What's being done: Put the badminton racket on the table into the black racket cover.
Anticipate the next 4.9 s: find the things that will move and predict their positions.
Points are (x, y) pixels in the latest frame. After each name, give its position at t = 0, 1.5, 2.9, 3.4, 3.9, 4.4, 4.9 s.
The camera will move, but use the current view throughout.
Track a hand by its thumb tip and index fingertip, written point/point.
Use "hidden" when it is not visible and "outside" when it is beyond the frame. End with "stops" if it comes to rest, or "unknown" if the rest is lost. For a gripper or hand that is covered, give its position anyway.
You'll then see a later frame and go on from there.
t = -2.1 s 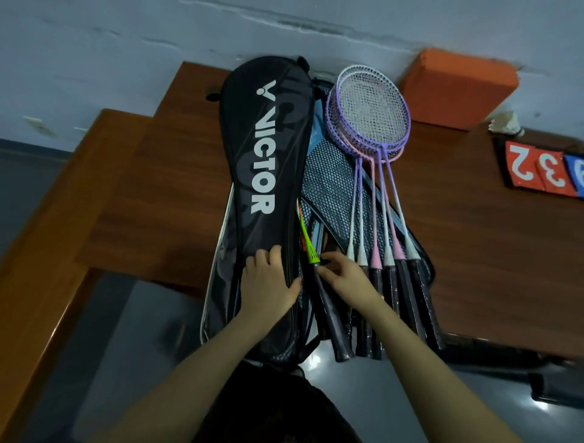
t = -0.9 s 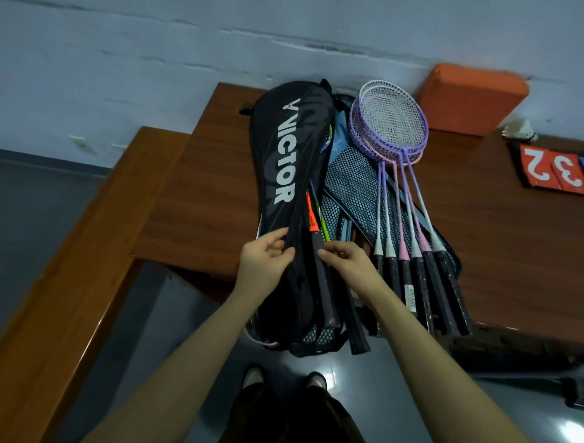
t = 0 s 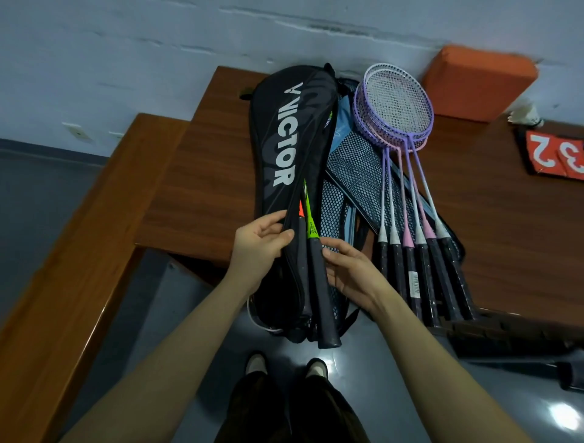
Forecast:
black Victor racket cover: (287, 192) (271, 192) (303, 200) (293, 184) (292, 169) (282, 178) (270, 149)
neon green badminton racket: (308, 208) (278, 199) hidden hidden hidden hidden hidden
left hand: (292, 232)/(287, 211) (274, 287)/(266, 271) (309, 303)/(318, 275) (287, 211)/(282, 190) (283, 143)/(281, 122) (265, 156)/(263, 143) (280, 78)/(277, 67)
right hand: (321, 252)/(314, 242) (288, 252)/(290, 259) (333, 286)/(331, 293) (321, 211)/(331, 199) (316, 145)/(327, 137) (305, 140)/(311, 137) (285, 97)/(289, 92)

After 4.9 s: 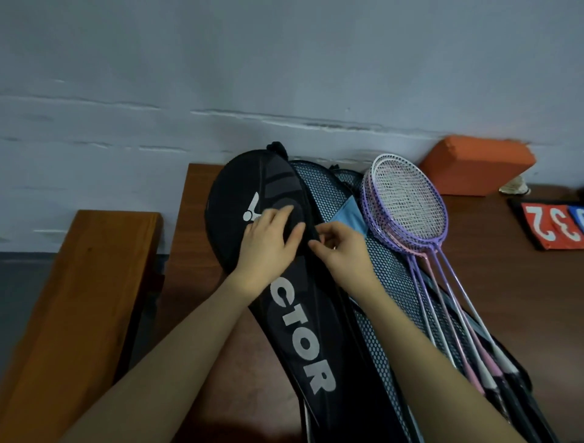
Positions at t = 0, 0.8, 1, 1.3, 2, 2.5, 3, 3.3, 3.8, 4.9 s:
black Victor racket cover: (306, 320) (311, 290) (315, 279) (308, 278) (310, 279) (313, 291) (310, 302) (309, 303) (306, 294) (318, 295)
left hand: (301, 222)/(290, 200) (283, 199)/(279, 175) (282, 203)/(278, 179) (273, 202)/(273, 181) (267, 147)/(274, 141) (264, 147)/(269, 138) (260, 177)/(268, 168) (261, 172)/(270, 159) (298, 231)/(301, 227) (332, 273)/(331, 271)
right hand: (309, 242)/(313, 233) (309, 169)/(308, 153) (292, 146)/(287, 133) (284, 151)/(281, 149) (295, 159)/(289, 155) (320, 209)/(313, 204) (318, 236)/(313, 231) (329, 255)/(322, 247) (330, 264)/(325, 260) (400, 334)/(394, 331)

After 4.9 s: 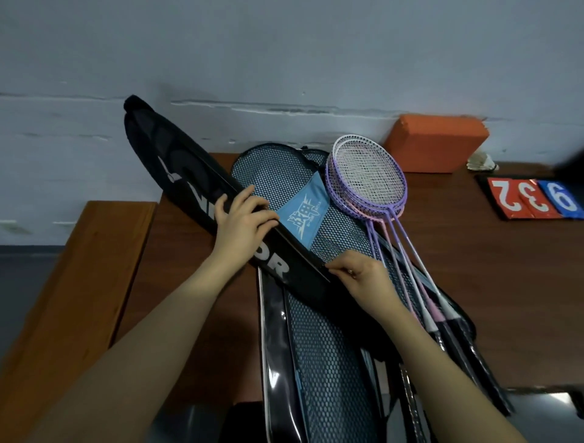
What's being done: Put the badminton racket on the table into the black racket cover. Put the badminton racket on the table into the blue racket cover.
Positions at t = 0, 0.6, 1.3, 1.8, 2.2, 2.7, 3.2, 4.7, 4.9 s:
black Victor racket cover: (260, 237) (281, 252) (291, 264) (284, 257) (273, 254) (265, 279) (227, 294) (175, 291) (175, 291)
left hand: (274, 221)/(274, 219) (338, 286)/(343, 277) (383, 319)/(382, 314) (365, 307)/(366, 296) (299, 304)/(271, 281) (278, 316)/(254, 294) (216, 336)/(203, 317) (294, 281)/(290, 266) (322, 272)/(315, 262)
right hand: (332, 271)/(326, 268) (358, 291)/(353, 286) (413, 344)/(414, 346) (407, 348)/(404, 347) (333, 299)/(336, 266) (307, 313)/(304, 281) (252, 333)/(263, 299) (333, 274)/(332, 265) (343, 278)/(346, 261)

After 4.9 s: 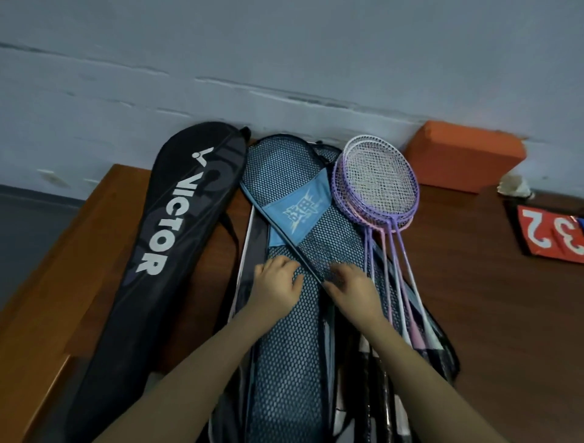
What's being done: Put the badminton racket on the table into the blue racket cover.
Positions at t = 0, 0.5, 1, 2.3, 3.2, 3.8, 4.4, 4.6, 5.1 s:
blue mesh racket cover: (336, 242) (337, 245) (345, 243) (289, 248) (288, 261) (296, 231) (274, 233) (262, 268) (271, 297)
left hand: (301, 270)/(298, 259) (311, 251)/(295, 233) (333, 229)/(324, 201) (251, 237)/(227, 210) (325, 223)/(312, 206) (308, 191)/(304, 168) (254, 129)/(248, 108) (248, 186)/(241, 165) (255, 246)/(258, 225)
right hand: (324, 280)/(333, 264) (332, 279)/(330, 270) (343, 271)/(345, 261) (317, 246)/(321, 231) (326, 250)/(330, 247) (311, 236)/(316, 229) (265, 192)/(260, 177) (266, 221)/(262, 208) (278, 264)/(274, 237)

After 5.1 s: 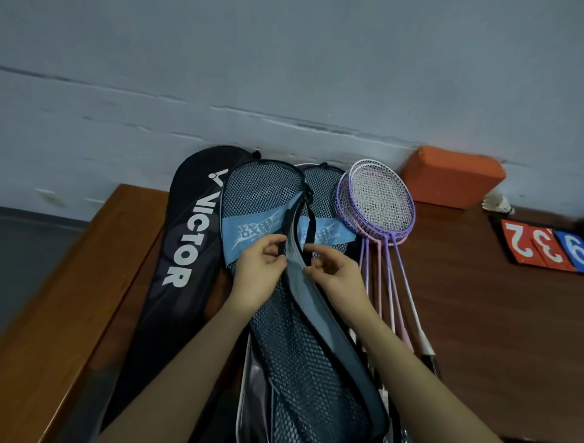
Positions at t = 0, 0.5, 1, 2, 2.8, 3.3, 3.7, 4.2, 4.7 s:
blue mesh racket cover: (292, 306) (281, 312) (296, 295) (322, 288) (323, 285) (321, 284) (320, 282) (324, 282) (332, 273)
pair of purple and white badminton rackets: (394, 265) (394, 265) (394, 265) (392, 265) (389, 266) (395, 263) (401, 252) (421, 254) (430, 281)
left hand: (285, 255)/(287, 237) (277, 262)/(281, 247) (276, 248)/(277, 225) (331, 250)/(329, 231) (324, 248)/(324, 231) (322, 245)/(323, 228) (321, 237)/(319, 218) (331, 226)/(328, 209) (346, 230)/(339, 215)
right hand: (307, 271)/(303, 246) (295, 273)/(292, 253) (333, 268)/(328, 241) (398, 277)/(398, 266) (384, 257)/(393, 248) (390, 254)/(399, 236) (395, 239)/(404, 221) (412, 241)/(430, 217) (427, 282)/(425, 256)

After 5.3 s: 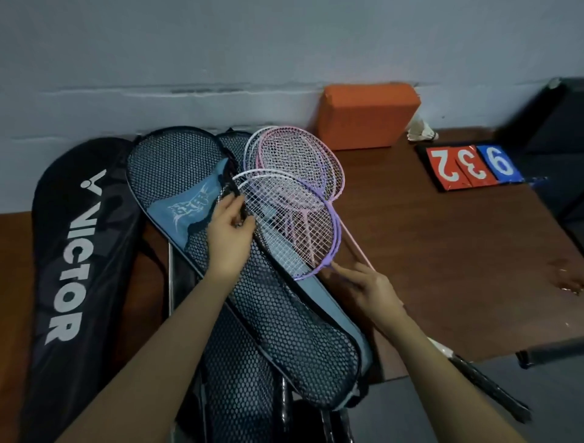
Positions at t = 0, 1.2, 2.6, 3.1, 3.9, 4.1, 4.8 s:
blue mesh racket cover: (246, 269) (208, 279) (209, 301) (206, 320) (165, 337) (145, 338) (141, 340)
pair of purple and white badminton rackets: (347, 277) (232, 251) (253, 290) (251, 304) (205, 298) (190, 290) (177, 309)
left hand: (252, 216)/(242, 193) (202, 261)/(199, 231) (267, 346)/(259, 327) (251, 356)/(247, 327) (206, 373)/(207, 343) (181, 376)/(184, 345) (171, 395)/(182, 365)
right hand: (344, 281)/(329, 262) (233, 257)/(227, 250) (307, 351)/(305, 327) (294, 360)/(295, 344) (226, 362)/(233, 332) (204, 348)/(215, 325) (211, 377)/(216, 379)

